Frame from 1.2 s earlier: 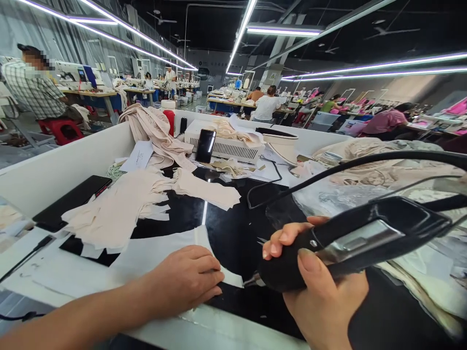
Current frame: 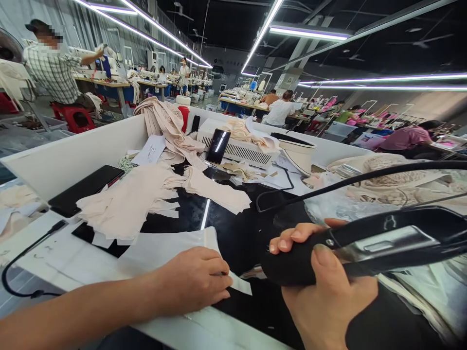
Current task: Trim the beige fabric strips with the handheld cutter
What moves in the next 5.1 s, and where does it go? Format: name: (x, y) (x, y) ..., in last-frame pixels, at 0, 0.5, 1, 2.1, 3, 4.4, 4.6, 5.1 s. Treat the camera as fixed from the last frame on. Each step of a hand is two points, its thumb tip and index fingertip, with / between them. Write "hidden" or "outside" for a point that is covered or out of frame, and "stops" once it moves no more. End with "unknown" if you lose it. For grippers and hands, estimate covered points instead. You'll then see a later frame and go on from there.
black handheld electric cutter: (369, 248) (384, 257) (361, 257) (348, 236) (326, 223) (311, 229) (309, 230) (307, 228)
beige fabric piece: (171, 251) (171, 248) (171, 247) (212, 251) (199, 274) (192, 275) stops
left hand: (230, 294)/(225, 287) (229, 292)/(227, 285) (229, 293)/(226, 286) (204, 255)/(203, 260) (222, 273)/(237, 255) (219, 273)/(234, 256) (218, 275)/(236, 255) (217, 278)/(236, 254)
right hand: (301, 232)/(320, 222) (311, 241)/(326, 227) (304, 247)/(319, 230) (304, 221)/(317, 215) (289, 211)/(298, 210) (271, 220)/(280, 215) stops

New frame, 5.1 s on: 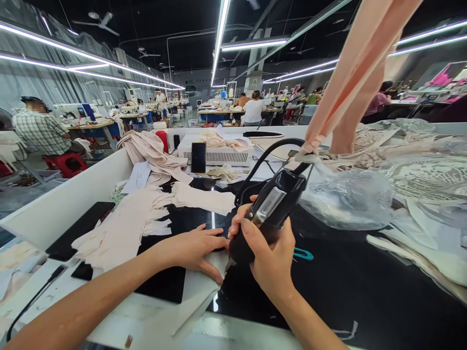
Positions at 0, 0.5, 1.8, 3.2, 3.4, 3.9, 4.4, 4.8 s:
black handheld electric cutter: (269, 211) (276, 213) (284, 208) (259, 187) (262, 187) (271, 188) (282, 192) (278, 196)
beige fabric piece: (197, 292) (199, 289) (201, 282) (209, 285) (210, 287) (208, 288) (209, 291) (211, 294)
left hand: (222, 286)/(236, 256) (207, 265)/(212, 258) (199, 248)/(210, 244) (203, 260)/(212, 258) (202, 261)/(211, 261) (201, 261)/(214, 259) (202, 262)/(214, 260) (209, 269)/(218, 270)
right hand: (238, 215)/(247, 208) (241, 215)/(253, 204) (246, 210)/(257, 197) (211, 190)/(229, 182) (213, 190)/(229, 182) (219, 192)/(236, 184) (227, 195)/(246, 185) (231, 199)/(247, 189)

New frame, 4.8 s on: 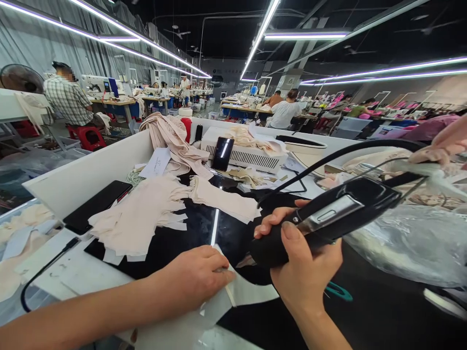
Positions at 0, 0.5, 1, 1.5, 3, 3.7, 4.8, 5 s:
black handheld electric cutter: (325, 220) (317, 224) (328, 233) (369, 250) (358, 242) (372, 227) stops
beige fabric piece: (219, 303) (218, 305) (219, 306) (242, 297) (244, 295) (227, 259) (223, 201) (219, 197)
left hand: (220, 276)/(230, 280) (221, 278)/(230, 282) (219, 281)/(234, 284) (232, 286)/(241, 290) (233, 287)/(242, 292) (234, 212)/(234, 215) (210, 186)/(208, 179) (197, 180)/(195, 175)
right hand: (278, 215)/(297, 206) (273, 219)/(288, 212) (282, 227)/(299, 216) (310, 239)/(331, 228) (305, 229)/(322, 223) (225, 256)/(216, 247) (241, 198)/(237, 193) (239, 198)/(235, 194)

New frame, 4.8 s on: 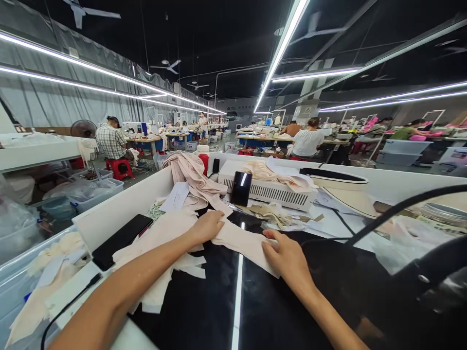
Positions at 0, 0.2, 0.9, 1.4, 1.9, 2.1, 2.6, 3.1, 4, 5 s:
beige fabric piece: hidden hidden (163, 242) (203, 270) (186, 339) (186, 349) outside outside outside (232, 303)
left hand: (228, 223)/(225, 215) (214, 217)/(212, 210) (181, 213)/(178, 210) (207, 259)/(205, 246) (211, 304)/(202, 295) (216, 331)/(205, 305) (218, 343)/(198, 325) outside/(194, 343) (233, 338)/(212, 321) (235, 342)/(225, 314)
right hand: (265, 241)/(260, 234) (263, 242)/(258, 235) (245, 266)/(240, 264) (215, 274)/(216, 252) (204, 344)/(214, 324) outside/(216, 343) outside outside outside (240, 280)/(242, 269)

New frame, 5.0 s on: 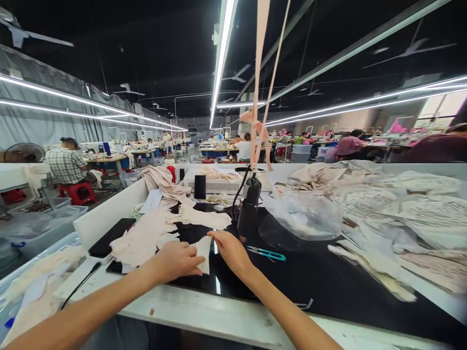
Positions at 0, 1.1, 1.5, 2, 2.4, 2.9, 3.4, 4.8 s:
black handheld electric cutter: (250, 207) (250, 207) (255, 208) (243, 222) stops
left hand: (203, 268)/(196, 259) (211, 285)/(216, 275) (223, 298)/(220, 288) (221, 285)/(219, 291) (223, 286)/(221, 291) (222, 279)/(222, 282) (219, 282)/(221, 287) (218, 287)/(220, 289)

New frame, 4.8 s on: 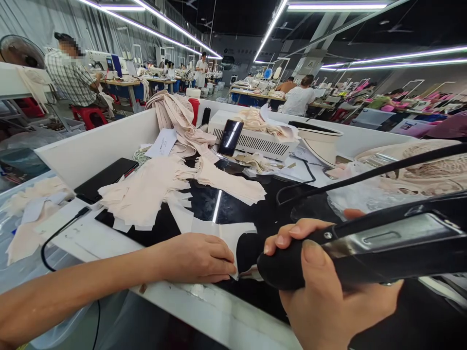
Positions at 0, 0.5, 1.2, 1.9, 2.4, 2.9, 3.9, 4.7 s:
black handheld electric cutter: (369, 247) (366, 244) (383, 220) (352, 221) (356, 218) (364, 223) (385, 227) (367, 212)
beige fabric piece: (215, 231) (215, 231) (216, 276) (209, 274) (210, 274) (209, 276) (220, 276) (224, 278)
left hand: (233, 277)/(233, 275) (232, 276)/(236, 274) (245, 278)/(248, 273) (245, 265)/(250, 255) (244, 266)/(252, 255) (243, 266)/(253, 254) (235, 261)/(239, 257) (237, 263)/(239, 259)
right hand: (294, 227)/(349, 213) (296, 226)/(344, 211) (343, 203)/(367, 211) (318, 208)/(354, 211) (321, 206)/(354, 214) (323, 211)/(358, 217) (330, 217)/(360, 223) (314, 199)/(347, 199)

